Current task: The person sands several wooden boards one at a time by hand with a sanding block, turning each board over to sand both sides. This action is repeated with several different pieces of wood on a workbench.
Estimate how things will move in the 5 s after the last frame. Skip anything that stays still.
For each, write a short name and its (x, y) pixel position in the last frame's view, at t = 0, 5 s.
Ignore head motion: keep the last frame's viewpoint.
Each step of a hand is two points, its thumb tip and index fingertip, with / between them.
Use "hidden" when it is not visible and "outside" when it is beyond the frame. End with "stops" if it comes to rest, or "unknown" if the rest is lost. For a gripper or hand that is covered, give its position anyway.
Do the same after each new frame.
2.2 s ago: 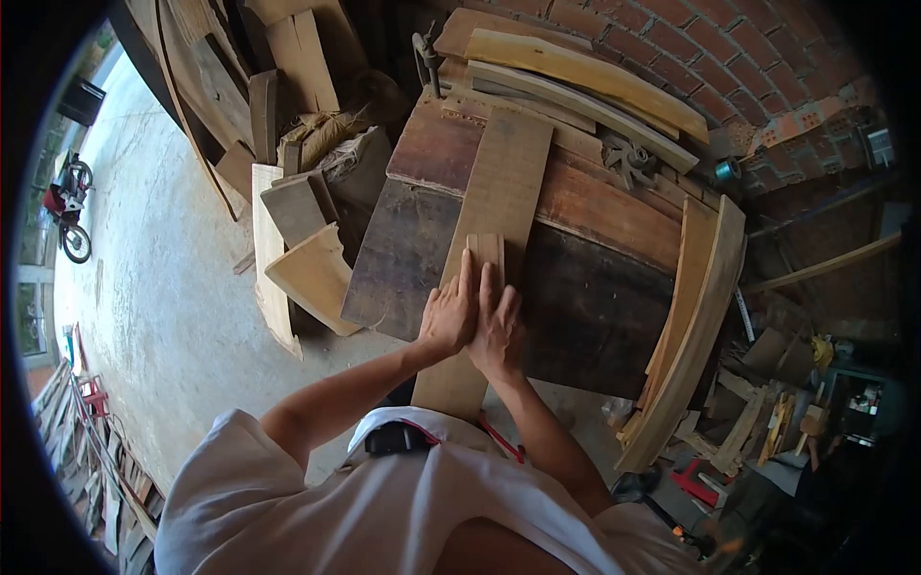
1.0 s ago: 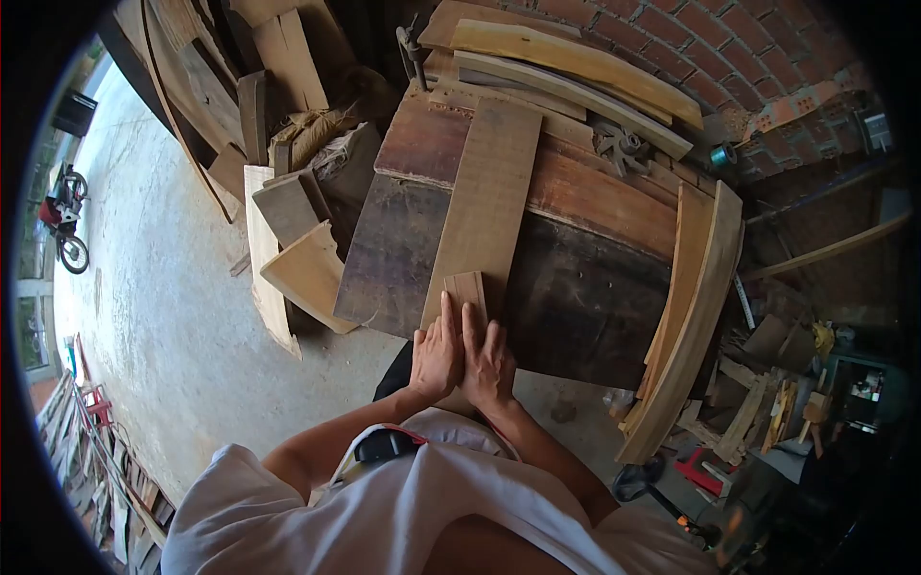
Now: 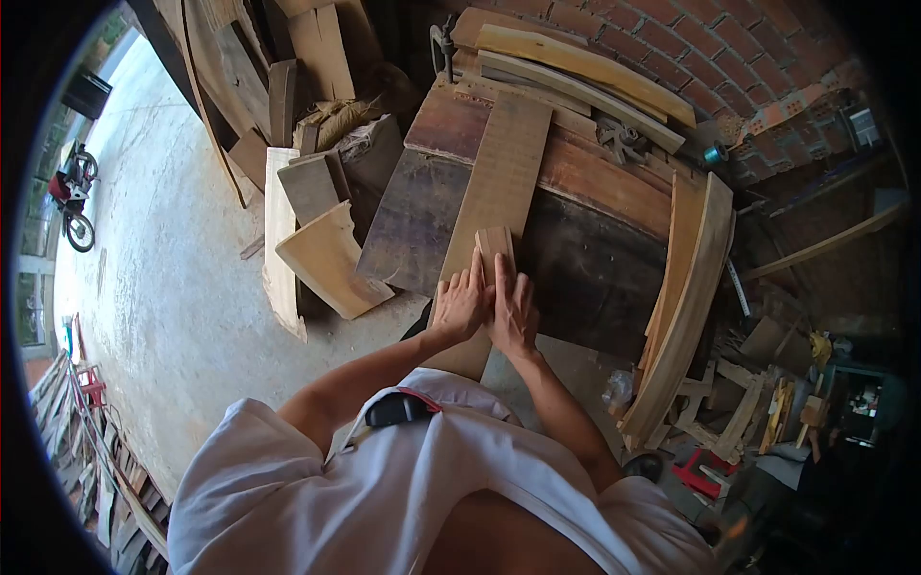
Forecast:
reddish-brown sanding block: (494, 257) (588, 302)
wide tan straight-edged board: (486, 227) (696, 287)
right hand: (491, 298)/(509, 257) (689, 335)/(701, 332)

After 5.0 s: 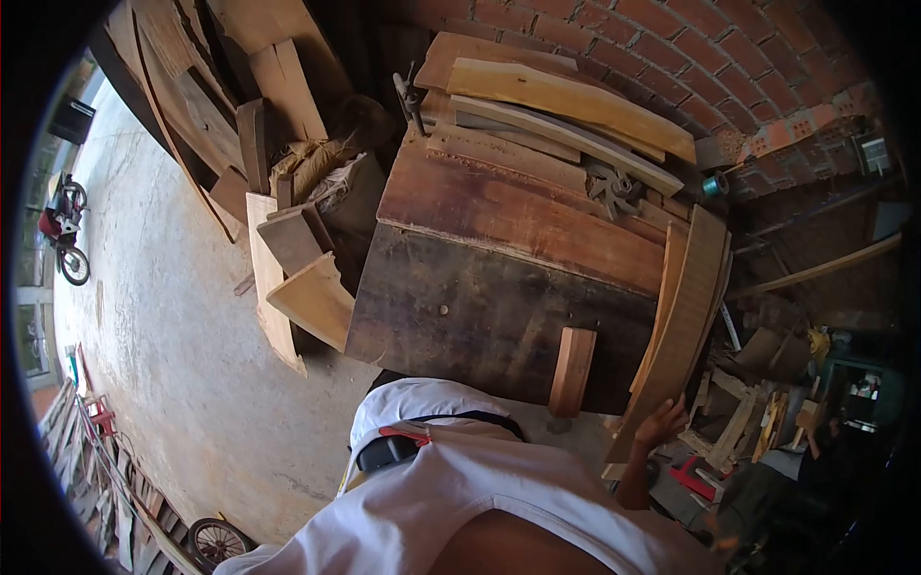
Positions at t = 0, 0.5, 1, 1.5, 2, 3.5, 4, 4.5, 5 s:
reddish-brown sanding block: (573, 371) (573, 371) (573, 371) (573, 371) (573, 371) (573, 360) (464, 352) (486, 173) (462, 330)
yellow wavy-edged board with a knot: (578, 98) (578, 98) (580, 97) (501, 256) (472, 335) (468, 326) (472, 301) stops
right hand: (671, 396)/(684, 391) (576, 129)/(567, 87) (580, 109)/(564, 83) (523, 284)/(505, 267) (504, 377)/(494, 359) (553, 388)/(587, 370) (456, 395)/(471, 368) (466, 220)/(482, 185) (457, 377)/(469, 345)

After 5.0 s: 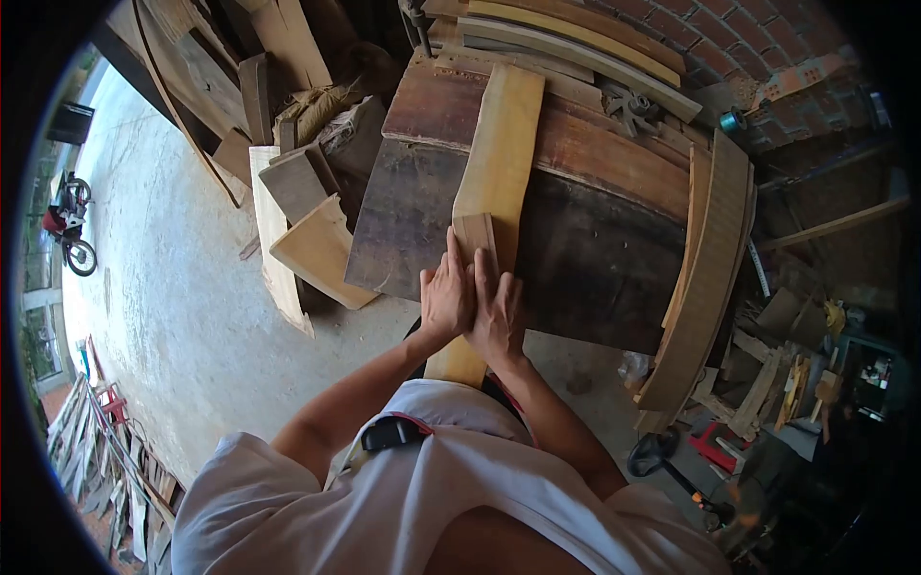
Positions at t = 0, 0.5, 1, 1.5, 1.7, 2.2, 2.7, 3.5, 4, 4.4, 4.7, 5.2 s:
reddish-brown sanding block: (476, 244) (533, 100) (499, 179) (484, 127) (497, 62) (462, 272) (535, 77) (465, 197) (484, 117) (476, 285) (515, 137) (508, 200)
left hand: (477, 264)/(446, 226) (529, 115)/(510, 89) (495, 205)/(470, 165) (485, 149)/(457, 112) (494, 70)/(473, 48) (466, 295)/(430, 255) (532, 93)/(515, 63) (464, 230)/(436, 193) (482, 136)/(458, 105) (472, 308)/(444, 265) (509, 156)/(488, 119) (509, 216)/(483, 174)
right hand: (471, 296)/(485, 252) (510, 138)/(535, 105) (481, 231)/(504, 186) (473, 173)/(491, 127) (475, 99)/(499, 59) (460, 317)/(469, 273) (512, 113)/(537, 81) (462, 248)/(472, 202) (471, 167)/(489, 119) (469, 335)/(483, 286) (498, 190)/(522, 139) (497, 249)/(521, 202)

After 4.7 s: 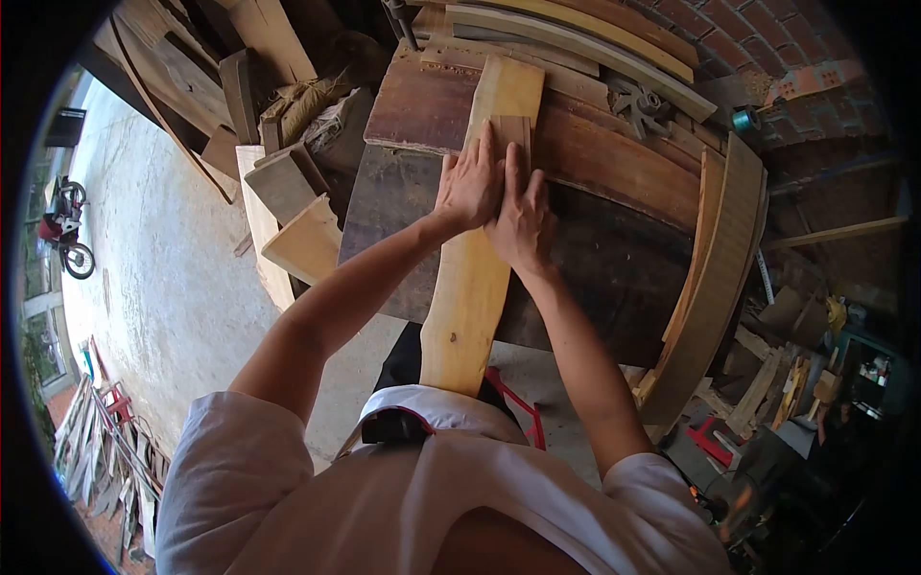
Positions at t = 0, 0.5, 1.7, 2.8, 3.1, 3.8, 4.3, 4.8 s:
reddish-brown sanding block: (509, 145) (502, 219) (617, 334) (617, 334) (620, 317) (464, 288) (488, 71) (482, 240)
left hand: (503, 165)/(480, 123) (502, 234)/(474, 188) (468, 381)/(440, 335) (451, 344)/(428, 314) (443, 345)/(423, 315) (464, 306)/(434, 266) (490, 80)/(465, 55) (480, 260)/(447, 217)
right hand: (491, 205)/(518, 149) (489, 271)/(516, 223) (482, 364)/(492, 337) (535, 345)/(560, 323) (602, 336)/(645, 322) (456, 340)/(465, 304) (466, 112)/(493, 75) (472, 301)/(491, 253)

